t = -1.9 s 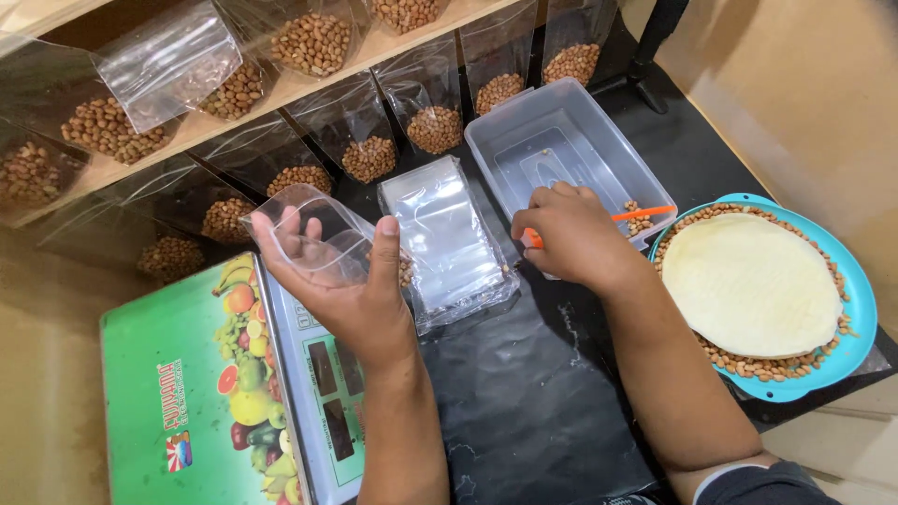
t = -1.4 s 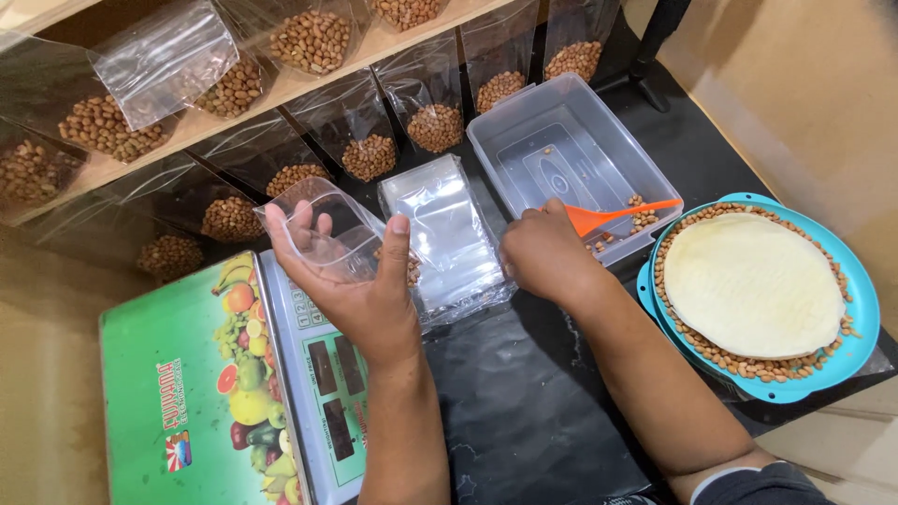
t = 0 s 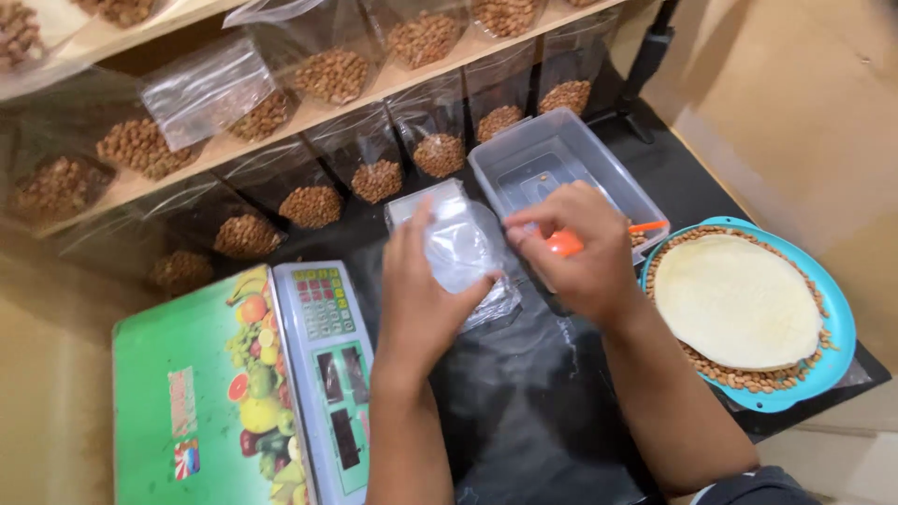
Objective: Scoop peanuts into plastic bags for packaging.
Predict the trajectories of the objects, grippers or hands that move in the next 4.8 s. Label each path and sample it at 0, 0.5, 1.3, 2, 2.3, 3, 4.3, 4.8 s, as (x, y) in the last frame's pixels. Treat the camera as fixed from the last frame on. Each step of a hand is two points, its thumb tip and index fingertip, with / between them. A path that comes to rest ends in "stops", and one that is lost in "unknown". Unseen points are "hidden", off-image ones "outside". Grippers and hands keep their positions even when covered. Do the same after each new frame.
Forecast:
clear plastic zip bag: (457, 252) (355, 252) (482, 244) (532, 250) (538, 254) (458, 235) (425, 230) (431, 237)
orange plastic spoon: (572, 241) (572, 241) (572, 241) (572, 241) (572, 241) (572, 241) (549, 253) (547, 239)
left hand: (498, 277)/(427, 195) (409, 255)/(305, 216) (536, 264)/(446, 187) (570, 285)/(497, 189) (580, 293)/(510, 193) (509, 250)/(418, 184) (475, 233)/(378, 192) (480, 239)/(383, 193)
right hand: (516, 232)/(517, 222) (436, 288)/(437, 275) (609, 225)/(612, 217) (654, 218)/(664, 217) (582, 248)/(588, 230) (540, 236)/(542, 214) (585, 266)/(579, 236) (592, 243)/(572, 233)

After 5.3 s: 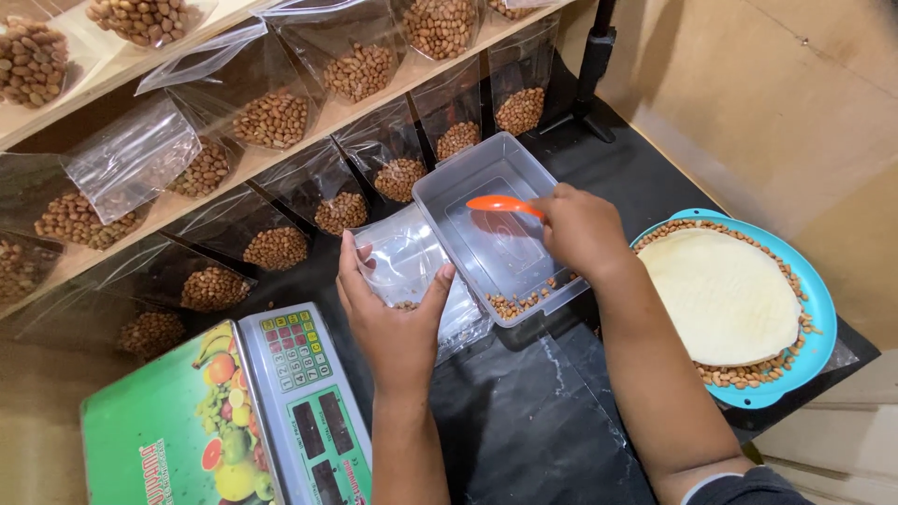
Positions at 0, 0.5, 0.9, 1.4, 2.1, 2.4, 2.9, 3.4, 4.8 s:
clear plastic zip bag: (398, 271) (421, 268) (438, 271) (435, 273) (432, 272) stops
orange plastic spoon: (505, 206) (566, 210) (581, 214) (574, 204) (586, 234) (597, 219) (578, 213) (562, 202) (572, 213)
left hand: (450, 268)/(344, 233) (474, 272)/(370, 224) (493, 278)/(392, 224) (491, 281)/(391, 225) (489, 279)/(385, 225) (489, 281)/(387, 226) (490, 278)/(386, 224) (491, 277)/(387, 223) (482, 280)/(382, 227)
right hand: (552, 225)/(529, 205) (605, 212)/(612, 188) (570, 199)/(585, 191) (545, 229)/(554, 227) (556, 260)/(571, 258) (554, 244)/(569, 243) (543, 239)/(568, 243) (534, 221)/(552, 215) (554, 228)/(564, 233)

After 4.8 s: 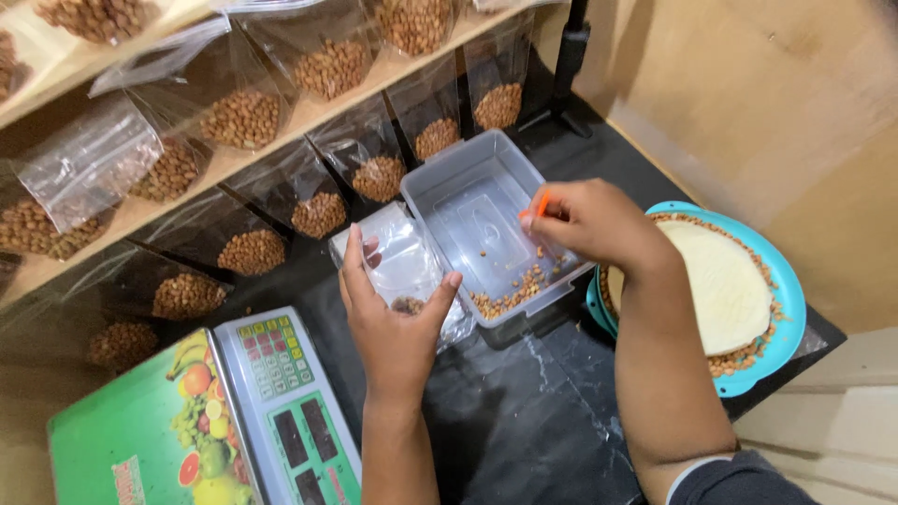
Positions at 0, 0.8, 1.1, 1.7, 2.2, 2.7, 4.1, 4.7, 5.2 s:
orange plastic spoon: (536, 210) (507, 234) (500, 245) (496, 227) (472, 248) (493, 262) (516, 248) (544, 237) (541, 262)
right hand: (528, 225)/(538, 229) (509, 252)/(510, 247) (512, 256)/(509, 251) (508, 237)/(505, 231) (486, 245)/(483, 244) (510, 242)/(507, 250) (535, 231)/(533, 236) (559, 208)/(564, 211) (574, 230)/(578, 231)

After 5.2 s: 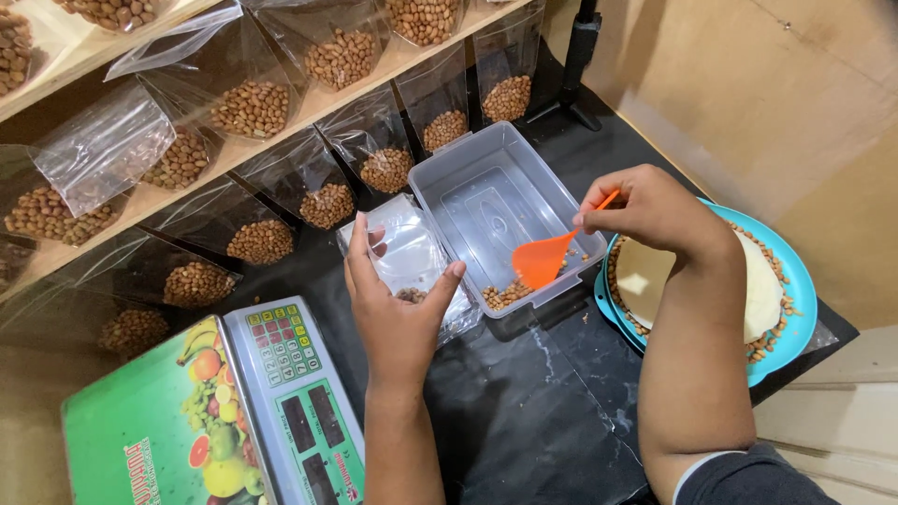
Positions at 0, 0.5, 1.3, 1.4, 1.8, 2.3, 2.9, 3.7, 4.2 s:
clear plastic zip bag: (407, 264) (405, 265) (413, 263) (417, 264) (444, 273) (467, 272) (465, 270) (464, 265) (400, 285)
orange plastic spoon: (547, 255) (516, 275) (523, 240) (523, 225) (539, 175) (523, 190) (500, 202) (499, 194) (522, 222)
left hand: (462, 266)/(359, 212) (458, 268)/(355, 215) (464, 270)/(365, 213) (469, 273)/(371, 216) (495, 296)/(410, 222) (514, 302)/(430, 223) (511, 300)/(425, 220) (510, 299)/(425, 217) (423, 279)/(338, 228)
right hand: (581, 223)/(584, 224) (559, 247)/(558, 245) (574, 215)/(574, 215) (582, 203)/(579, 200) (618, 166)/(623, 158) (606, 175)/(616, 173) (579, 192)/(588, 180) (576, 203)/(586, 184) (576, 210)/(576, 199)

